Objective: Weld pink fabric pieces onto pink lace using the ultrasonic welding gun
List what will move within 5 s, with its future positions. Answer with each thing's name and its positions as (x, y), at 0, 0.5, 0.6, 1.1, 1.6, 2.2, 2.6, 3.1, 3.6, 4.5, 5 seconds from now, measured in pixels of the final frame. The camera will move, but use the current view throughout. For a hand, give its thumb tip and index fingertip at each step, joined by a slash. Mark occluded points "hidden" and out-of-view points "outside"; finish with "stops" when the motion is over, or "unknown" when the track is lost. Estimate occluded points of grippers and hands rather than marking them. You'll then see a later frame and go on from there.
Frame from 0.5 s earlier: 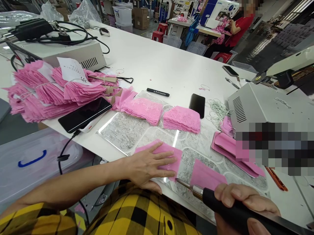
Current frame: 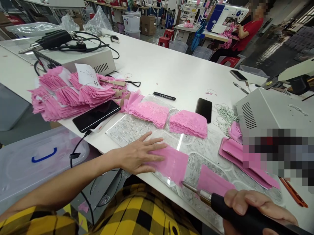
black ultrasonic welding gun: hidden hidden (193, 180) (172, 167) (171, 166) (218, 179) (231, 186) (233, 187) (267, 190) (261, 182) (239, 168)
left hand: (155, 172)/(166, 162) (135, 151)/(149, 153) (135, 151)/(149, 154) (135, 152)/(148, 156) (134, 152)/(147, 155) (162, 155)/(159, 150) (165, 150)/(163, 153) (160, 142)/(167, 144) (159, 159)/(167, 154) (154, 157)/(163, 155) (151, 157)/(160, 154)

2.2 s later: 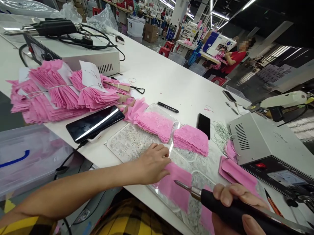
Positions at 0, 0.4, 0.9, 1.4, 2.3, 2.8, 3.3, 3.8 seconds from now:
black ultrasonic welding gun: (243, 216) (257, 226) (257, 225) (287, 228) (284, 221) (263, 205) (241, 187) (237, 186)
left hand: (168, 173)/(165, 167) (171, 167)/(170, 172) (169, 160)/(176, 163) (167, 180)/(175, 174) (162, 176)/(171, 175) (157, 176)/(168, 174) (159, 178)/(167, 174) (160, 179)/(167, 174)
right hand: (248, 214)/(244, 202) (252, 219)/(247, 207) (254, 217)/(251, 207) (271, 215)/(274, 205) (259, 201)/(261, 196) (241, 187)/(243, 183) (218, 169)/(222, 165) (215, 168)/(219, 167)

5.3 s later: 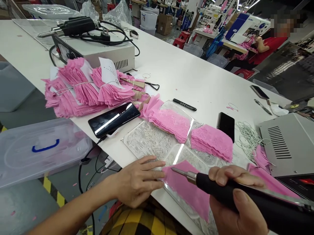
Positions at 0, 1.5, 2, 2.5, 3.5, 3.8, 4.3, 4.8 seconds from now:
black ultrasonic welding gun: (248, 202) (308, 224) outside outside outside outside outside outside
left hand: (153, 188)/(166, 187) (151, 182)/(169, 182) (151, 179)/(170, 180) (151, 178)/(170, 180) (152, 177)/(171, 180) (151, 178)/(171, 180) (152, 178)/(171, 180) (202, 209)/(225, 217)
right hand: (234, 187)/(237, 183) (269, 193)/(274, 192) (299, 208)/(302, 205) (295, 208)/(299, 208) outside outside outside outside

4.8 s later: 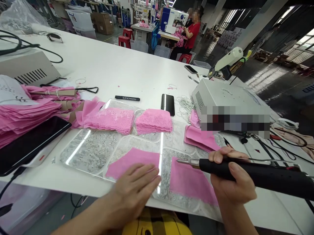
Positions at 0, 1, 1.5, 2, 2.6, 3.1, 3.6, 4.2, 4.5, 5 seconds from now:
black ultrasonic welding gun: (250, 174) (245, 169) (245, 168) (246, 174) (249, 176) (255, 176) (262, 178) (262, 176) (284, 187) (281, 183)
left hand: (139, 187)/(155, 182) (175, 178)/(181, 169) (176, 178)/(180, 169) (174, 201)/(181, 193) (174, 200)/(181, 194) (177, 201)/(181, 192) (179, 182)/(179, 168) (177, 180)/(180, 167) (178, 181)/(183, 169) (177, 179)/(182, 168)
right hand: (234, 166)/(234, 161) (226, 158)/(226, 152) (222, 157)/(224, 154) (228, 167)/(228, 160) (231, 169)/(228, 162) (236, 168)/(234, 164) (240, 166)/(242, 163) (239, 164)/(241, 162) (259, 172)/(261, 169) (256, 170)/(257, 168)

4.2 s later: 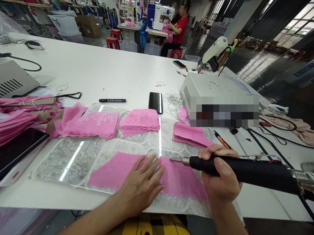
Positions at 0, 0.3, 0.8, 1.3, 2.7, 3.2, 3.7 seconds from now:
black ultrasonic welding gun: (239, 172) (263, 181) (260, 177) (275, 185) outside outside outside
right hand: (218, 160)/(220, 158) (239, 167)/(241, 163) (237, 164)/(238, 163) (248, 171)/(251, 169) (285, 197)/(285, 192) (284, 198)/(283, 194) (307, 218)/(303, 211)

